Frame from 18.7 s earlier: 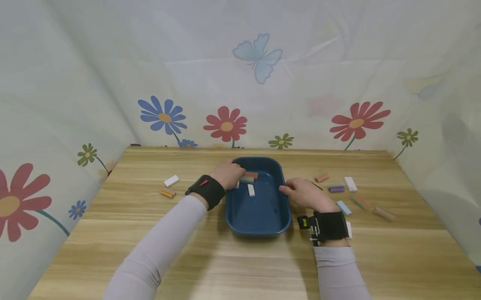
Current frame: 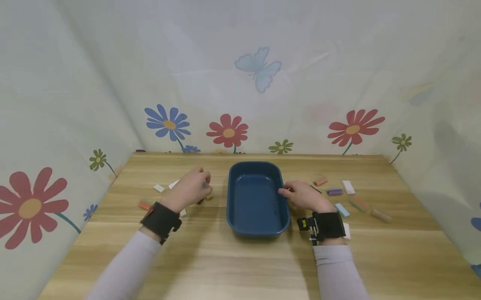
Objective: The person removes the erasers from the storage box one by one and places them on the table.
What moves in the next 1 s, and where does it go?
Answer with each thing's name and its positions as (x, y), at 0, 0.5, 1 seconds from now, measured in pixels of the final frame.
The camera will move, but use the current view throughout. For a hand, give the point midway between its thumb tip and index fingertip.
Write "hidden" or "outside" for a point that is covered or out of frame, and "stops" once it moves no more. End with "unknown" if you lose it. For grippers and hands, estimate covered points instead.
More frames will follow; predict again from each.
gray-green eraser: (206, 184) (160, 214) hidden
left hand: (214, 186) (174, 213) unknown

